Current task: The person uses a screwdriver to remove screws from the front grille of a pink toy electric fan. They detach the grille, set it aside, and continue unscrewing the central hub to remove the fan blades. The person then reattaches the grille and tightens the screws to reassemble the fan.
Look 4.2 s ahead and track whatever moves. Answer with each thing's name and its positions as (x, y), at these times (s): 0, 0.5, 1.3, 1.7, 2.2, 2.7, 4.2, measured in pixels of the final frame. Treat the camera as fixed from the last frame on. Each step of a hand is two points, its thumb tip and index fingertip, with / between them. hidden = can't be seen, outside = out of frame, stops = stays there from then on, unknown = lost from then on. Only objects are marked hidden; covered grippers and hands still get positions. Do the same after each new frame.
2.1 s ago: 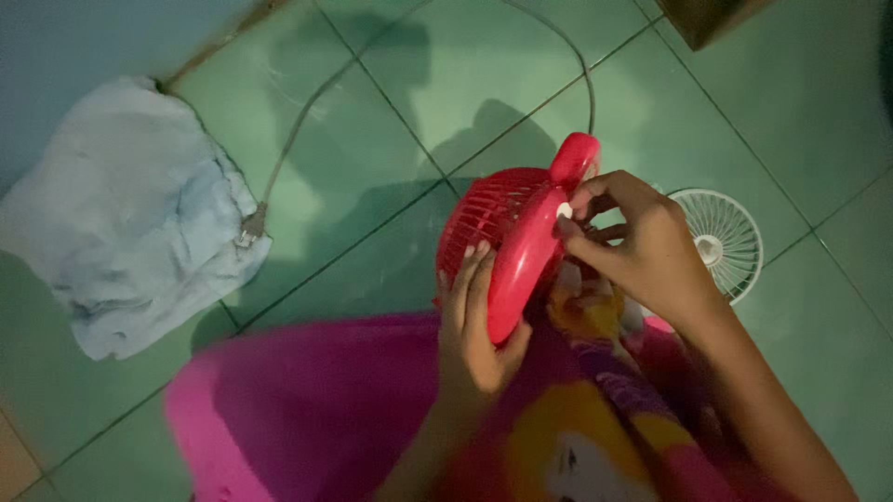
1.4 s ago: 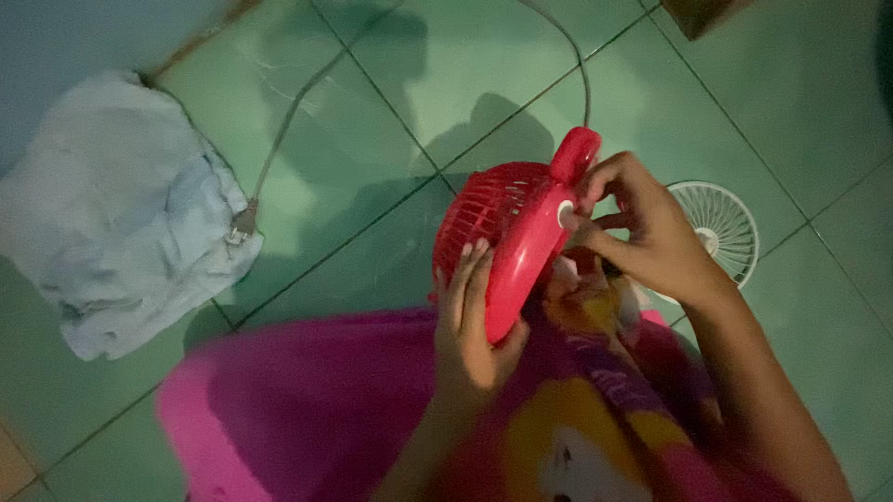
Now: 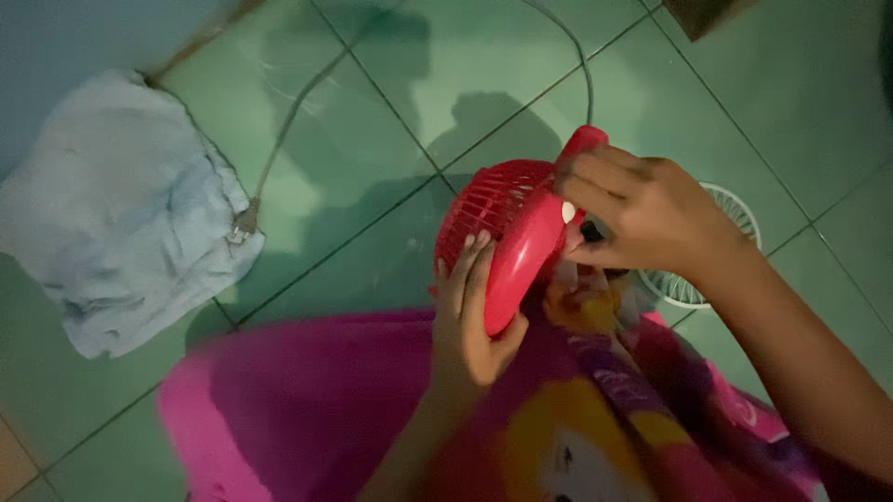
small white round cap: (568, 212) (558, 206) (558, 211) (557, 207) (555, 203) (552, 201) (668, 218)
left hand: (518, 310)/(489, 244) (515, 307)/(482, 240) (517, 308)/(483, 239) (520, 307)/(487, 236) (516, 305)/(480, 233) (512, 302)/(477, 236) (473, 267)/(456, 215)
right hand: (568, 229)/(570, 194) (573, 225)/(567, 192) (562, 220)/(555, 189) (556, 217)/(555, 194) (561, 226)/(558, 185) (564, 216)/(565, 183) (673, 235)/(677, 215)

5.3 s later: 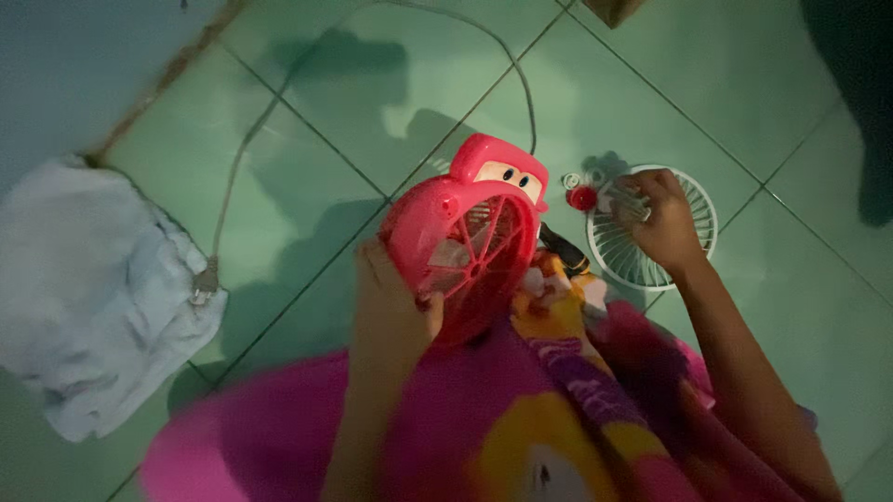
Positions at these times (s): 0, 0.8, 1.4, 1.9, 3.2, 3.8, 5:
pink car-shaped toy fan: (463, 247) (462, 250) (460, 249) (447, 258) (332, 260) (379, 215) (399, 212)
black and yellow screwdriver: (561, 247) (561, 247) (561, 247) (561, 247) (568, 238) (578, 220) (536, 257)
left hand: (433, 289)/(368, 233) (433, 246)/(374, 212) (434, 240)/(377, 210) (393, 266)/(356, 228) (275, 293)/(240, 253) (376, 208)/(325, 172) (407, 267)/(330, 246)
right hand: (614, 210)/(620, 177) (544, 234)/(543, 216) (543, 239)/(547, 224) (572, 253)/(586, 234) (577, 250)/(581, 244) (593, 226)/(596, 219) (450, 332)/(460, 283)

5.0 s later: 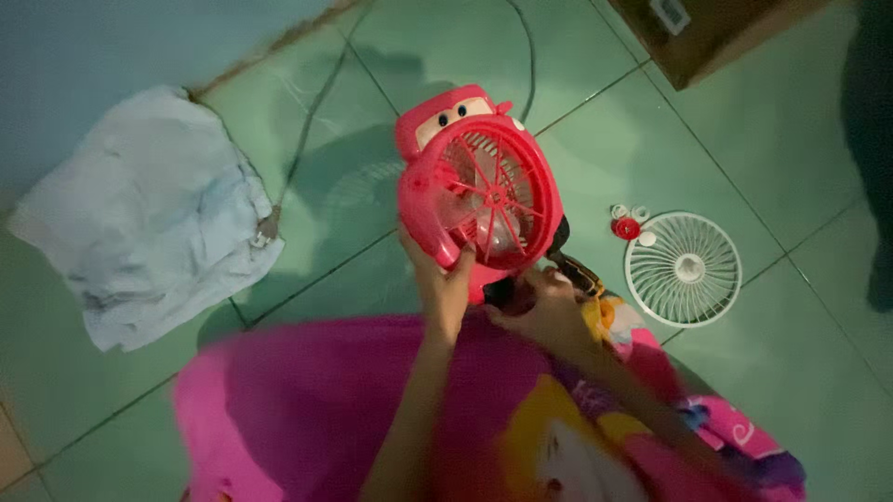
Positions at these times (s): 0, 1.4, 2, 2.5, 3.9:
pink car-shaped toy fan: (477, 195) (469, 200) (459, 199) (453, 201) (436, 212)
black plastic fan foot: (558, 234) (657, 252) (712, 276) (697, 267) (697, 267)
left hand: (472, 246)/(407, 211) (440, 244)/(386, 216) (429, 244)/(372, 220) (423, 245)/(367, 220) (402, 252)/(352, 217)
right hand: (493, 315)/(510, 274) (645, 273)/(655, 247) (691, 287)/(709, 276) (680, 286)/(725, 252) (588, 292)/(602, 269)

